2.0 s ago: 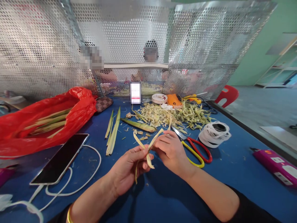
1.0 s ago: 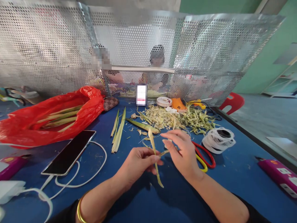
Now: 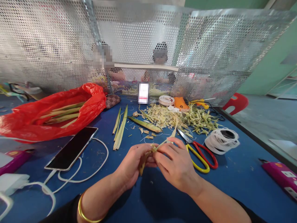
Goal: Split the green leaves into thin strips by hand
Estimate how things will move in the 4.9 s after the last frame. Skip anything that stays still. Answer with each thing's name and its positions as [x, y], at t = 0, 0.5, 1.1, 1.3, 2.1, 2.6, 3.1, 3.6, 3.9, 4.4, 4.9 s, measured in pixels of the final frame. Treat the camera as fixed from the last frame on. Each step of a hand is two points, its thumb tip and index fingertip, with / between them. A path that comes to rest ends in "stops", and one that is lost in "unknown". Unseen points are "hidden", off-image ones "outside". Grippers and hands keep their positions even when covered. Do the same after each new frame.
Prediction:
pale green leaf strips: [154, 150] [154, 146] [153, 148] [154, 146] [151, 145] [150, 147] [152, 147] [155, 146] [157, 145] [157, 145] [153, 144]
left hand: [155, 146]/[162, 146] [157, 147]/[160, 145] [157, 147]/[159, 144] [156, 143]/[158, 141] [152, 143]/[152, 140] [153, 144]/[151, 143] [154, 146]/[151, 149] [158, 148]/[157, 142] [160, 148]/[162, 146] [160, 149]/[158, 144] [155, 143]/[149, 143]
right hand: [160, 155]/[154, 158] [151, 165]/[144, 162] [153, 161]/[148, 161] [161, 150]/[158, 152] [160, 149]/[157, 142] [156, 157]/[150, 155] [155, 156]/[152, 157] [158, 151]/[156, 154] [161, 147]/[161, 153] [160, 146]/[162, 148] [162, 146]/[161, 148]

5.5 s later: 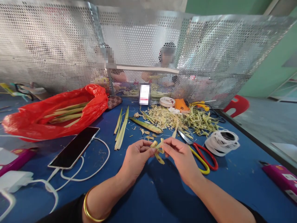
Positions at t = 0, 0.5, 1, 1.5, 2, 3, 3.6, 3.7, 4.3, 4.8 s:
pale green leaf strips: [157, 149] [158, 150] [157, 151] [161, 162] [162, 169] [160, 159] [150, 141] [152, 143] stops
left hand: [159, 149]/[156, 147] [160, 151]/[157, 149] [157, 152]/[158, 151] [161, 165]/[161, 171] [170, 168]/[167, 176] [166, 159]/[163, 168] [157, 143]/[158, 140] [159, 145]/[159, 144] [158, 146]/[158, 143] [157, 147]/[156, 147]
right hand: [162, 145]/[163, 150] [160, 151]/[164, 158] [159, 149]/[160, 149] [161, 147]/[162, 151] [159, 148]/[161, 152] [164, 143]/[168, 151] [155, 154]/[156, 161] [152, 154]/[153, 161] [151, 159]/[152, 168] [161, 147]/[162, 150]

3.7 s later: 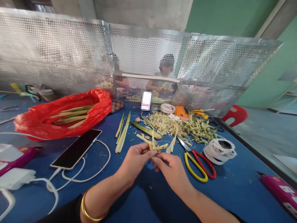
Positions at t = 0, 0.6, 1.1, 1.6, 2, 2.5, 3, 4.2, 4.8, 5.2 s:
pale green leaf strips: [153, 147] [153, 149] [153, 148] [152, 149] [153, 154] [156, 162] [159, 166] [159, 161] [147, 142] [151, 148]
left hand: [159, 150]/[159, 149] [158, 151]/[158, 148] [157, 151]/[157, 151] [157, 148]/[156, 151] [155, 142]/[155, 156] [163, 163]/[162, 170] [164, 167]/[167, 176] [165, 159]/[166, 169] [152, 144]/[153, 141] [156, 148]/[157, 145]
right hand: [152, 158]/[153, 165] [151, 163]/[151, 172] [161, 152]/[162, 155] [158, 159]/[160, 169] [161, 148]/[160, 154] [162, 150]/[163, 155] [157, 156]/[161, 162] [161, 150]/[162, 157] [157, 152]/[156, 160] [151, 163]/[154, 170]

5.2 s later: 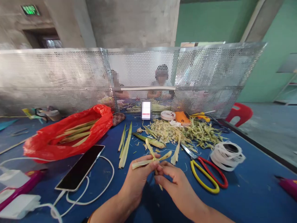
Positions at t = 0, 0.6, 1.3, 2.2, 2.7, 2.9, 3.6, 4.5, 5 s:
pale green leaf strips: [155, 160] [156, 159] [157, 162] [157, 163] [156, 161] [157, 163] [162, 169] [158, 166] [157, 164]
left hand: [159, 160]/[160, 156] [157, 157]/[159, 155] [163, 167]/[163, 161] [155, 155]/[163, 162] [160, 161]/[160, 163] [161, 163]/[161, 162] [164, 164]/[166, 175] [162, 163]/[163, 164] [161, 163]/[157, 163]
right hand: [156, 177]/[160, 185] [156, 175]/[159, 185] [163, 164]/[165, 171] [168, 162]/[171, 171] [165, 173]/[164, 182] [167, 164]/[164, 170] [169, 157]/[167, 164] [164, 168]/[165, 174] [169, 161]/[165, 158]

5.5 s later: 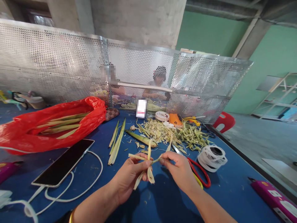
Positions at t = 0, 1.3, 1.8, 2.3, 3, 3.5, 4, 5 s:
pale green leaf strips: [149, 162] [151, 161] [153, 164] [150, 159] [151, 164] [157, 186] [153, 172] [151, 166]
left hand: [152, 161]/[149, 161] [150, 154]/[155, 159] [153, 164]/[157, 160] [151, 158]/[153, 157] [153, 162]/[154, 161] [160, 183]/[163, 189] [155, 168]/[160, 171] [154, 170]/[159, 165]
right hand: [159, 159]/[158, 164] [160, 162]/[157, 162] [164, 161]/[157, 164] [168, 154]/[165, 151] [158, 162]/[153, 162] [155, 165]/[158, 170] [158, 170]/[152, 174] [150, 181]/[143, 176]

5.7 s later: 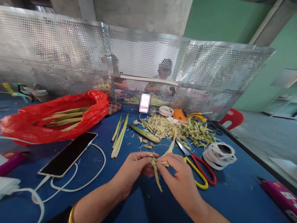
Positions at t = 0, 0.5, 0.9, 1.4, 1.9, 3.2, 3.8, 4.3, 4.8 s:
pale green leaf strips: [155, 164] [156, 166] [156, 163] [152, 157] [157, 162] [157, 162] [158, 165] [157, 167] [156, 170]
left hand: [157, 159]/[159, 157] [159, 159]/[161, 158] [161, 160]/[159, 155] [156, 158]/[154, 152] [161, 163]/[163, 161] [159, 162]/[152, 157] [159, 163]/[153, 159] [159, 167]/[155, 162] [159, 171]/[160, 168]
right hand: [160, 164]/[158, 168] [158, 163]/[157, 173] [161, 162]/[159, 168] [161, 166]/[153, 169] [161, 160]/[162, 163] [162, 157]/[160, 160] [159, 160]/[158, 165] [159, 162]/[159, 165] [157, 163]/[156, 164]

